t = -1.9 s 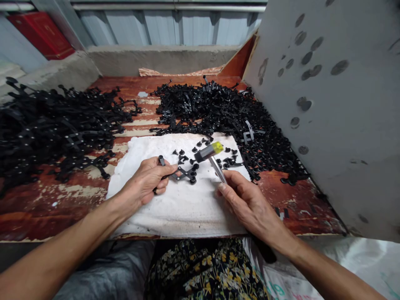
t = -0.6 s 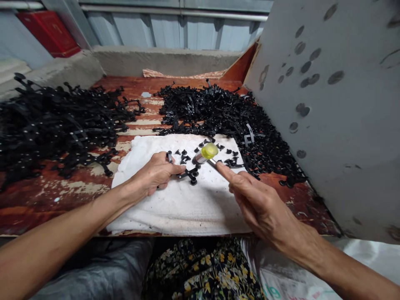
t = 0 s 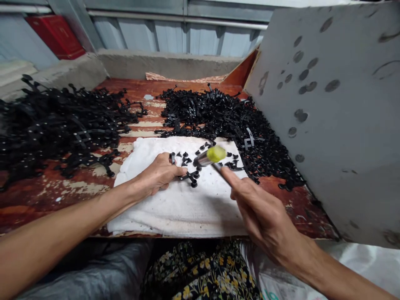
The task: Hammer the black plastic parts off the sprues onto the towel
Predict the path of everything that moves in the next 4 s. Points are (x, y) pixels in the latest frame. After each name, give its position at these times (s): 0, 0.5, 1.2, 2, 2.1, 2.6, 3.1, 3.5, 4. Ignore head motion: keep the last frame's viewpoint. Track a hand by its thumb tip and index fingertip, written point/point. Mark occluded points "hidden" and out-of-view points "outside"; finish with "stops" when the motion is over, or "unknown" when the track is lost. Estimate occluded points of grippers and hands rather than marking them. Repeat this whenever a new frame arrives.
mallet with yellow and black faces: (218, 167) (223, 176) (233, 177) (239, 176) stops
black cross-shaped plastic sprue: (187, 174) (184, 174) (173, 123) hidden hidden hidden hidden hidden hidden
black cross-shaped plastic sprue: hidden hidden hidden (174, 150) (173, 150) (162, 150) stops
left hand: (186, 170)/(177, 166) (184, 166)/(174, 160) (167, 132)/(169, 130) (180, 151)/(176, 145) (177, 150)/(175, 143) (168, 148)/(167, 144) (167, 150)/(164, 148) stops
right hand: (237, 196)/(216, 167) (233, 196)/(218, 171) (238, 188)/(230, 173) (242, 184)/(238, 170) (243, 185)/(238, 171) (245, 186)/(241, 170) stops

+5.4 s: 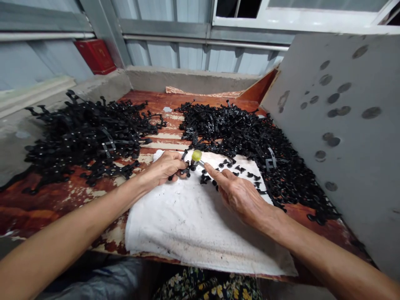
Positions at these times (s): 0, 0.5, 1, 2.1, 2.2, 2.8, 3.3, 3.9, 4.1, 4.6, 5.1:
mallet with yellow and black faces: (202, 165) (206, 159) (222, 162) (249, 198) (249, 198) (236, 189) (222, 167) (226, 164) (217, 171) (244, 185) (235, 191)
black cross-shaped plastic sprue: (185, 166) (185, 167) (187, 162) (198, 163) (198, 164) (200, 162) (199, 162) (199, 163) (197, 163) (197, 175) (196, 197)
left hand: (187, 168)/(187, 166) (187, 167)/(184, 167) (192, 164)/(192, 161) (201, 161)/(200, 158) (201, 161)/(199, 158) (202, 159)/(200, 159) (201, 161)/(199, 160) (200, 163)/(198, 161) (199, 163)/(198, 162) (200, 174)/(197, 174) (202, 198)/(196, 199)
right hand: (226, 186)/(204, 164) (223, 181)/(205, 159) (233, 179)/(218, 158) (255, 211)/(245, 188) (255, 212)/(245, 188) (247, 207)/(232, 183) (239, 190)/(223, 164) (240, 191)/(222, 164) (238, 194)/(220, 167) (255, 204)/(240, 176) (249, 210)/(232, 183)

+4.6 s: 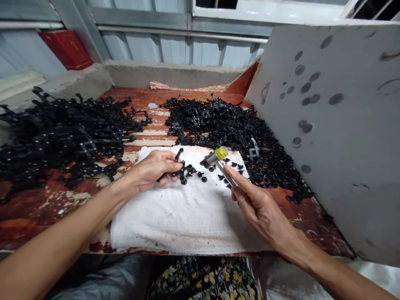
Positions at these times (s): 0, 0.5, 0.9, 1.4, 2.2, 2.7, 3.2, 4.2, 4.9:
mallet with yellow and black faces: (225, 173) (218, 180) (218, 183) (218, 183) (218, 183) (216, 184) (193, 167) (193, 164) (199, 161)
black cross-shaped plastic sprue: (181, 168) (181, 190) (174, 189) (174, 187) (175, 187) (174, 187) (170, 186) (167, 186) (167, 186)
left hand: (184, 167)/(181, 167) (187, 190)/(180, 191) (183, 188)/(174, 190) (184, 186)/(175, 188) (186, 187)/(174, 188) (185, 188)/(173, 188) (177, 186)/(168, 186) (177, 188)/(164, 183) (176, 187)/(165, 181)
right hand: (236, 190)/(221, 165) (231, 196)/(215, 173) (229, 199)/(215, 177) (229, 199)/(216, 178) (229, 199)/(216, 178) (227, 200)/(211, 178) (215, 187)/(194, 164) stops

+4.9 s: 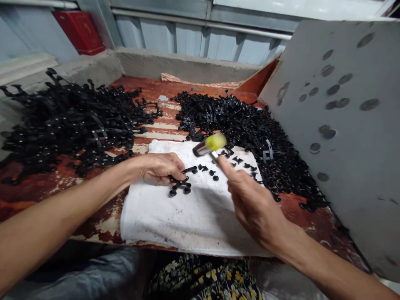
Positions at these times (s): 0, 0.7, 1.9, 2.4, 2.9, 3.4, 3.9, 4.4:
mallet with yellow and black faces: (216, 158) (205, 166) (234, 192) stops
black cross-shaped plastic sprue: (179, 181) (179, 183) (187, 186) (192, 189) (192, 176) stops
left hand: (189, 183)/(177, 176) (179, 187)/(177, 186) (179, 184)/(183, 180) (190, 183)/(183, 188) (192, 171)/(185, 175) (198, 175)/(187, 181) stops
right hand: (232, 188)/(213, 161) (229, 188)/(207, 164) (244, 209)/(231, 185) stops

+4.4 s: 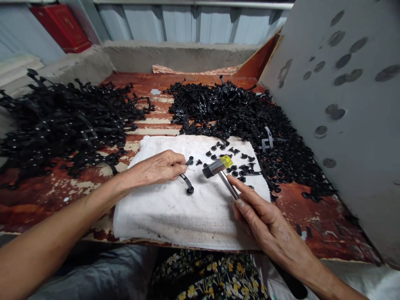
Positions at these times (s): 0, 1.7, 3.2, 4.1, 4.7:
mallet with yellow and black faces: (229, 184) (209, 140) (237, 183) (277, 176) (269, 182)
black cross-shaped plastic sprue: (183, 175) (178, 173) (195, 120) hidden hidden
left hand: (187, 171)/(175, 176) (183, 171)/(170, 175) (198, 116)/(194, 119) (231, 199)/(226, 195) (258, 191)/(232, 201)
right hand: (238, 201)/(226, 177) (224, 172)/(203, 146) (250, 193)/(229, 174) (268, 187)/(257, 190) (251, 192)/(251, 194)

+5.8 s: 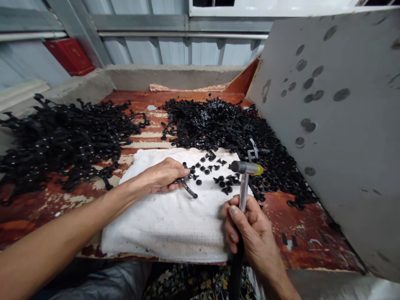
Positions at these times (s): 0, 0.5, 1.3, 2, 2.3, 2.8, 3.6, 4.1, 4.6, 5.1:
mallet with yellow and black faces: (244, 192) (244, 192) (244, 192) (243, 192) (244, 192) (217, 183) (214, 169) (219, 174) (227, 189) (228, 189)
black cross-shaped plastic sprue: (183, 182) (184, 189) (178, 191) (178, 189) (178, 190) (175, 190) (174, 191) (177, 193) (185, 195) (187, 194)
left hand: (190, 172)/(184, 180) (195, 178)/(183, 187) (193, 181)/(177, 189) (193, 181)/(178, 189) (193, 182)/(178, 190) (189, 183)/(177, 187) (188, 184)/(176, 189) (194, 186)/(176, 193) (204, 190)/(186, 193) (205, 189)/(184, 193)
right hand: (229, 202)/(231, 206) (230, 203)/(231, 206) (229, 203)/(232, 206) (229, 203)/(232, 206) (230, 203)/(231, 206) (227, 203)/(213, 177) (227, 203)/(205, 171) (226, 193)/(213, 167) (235, 206)/(222, 181) (237, 204)/(224, 179)

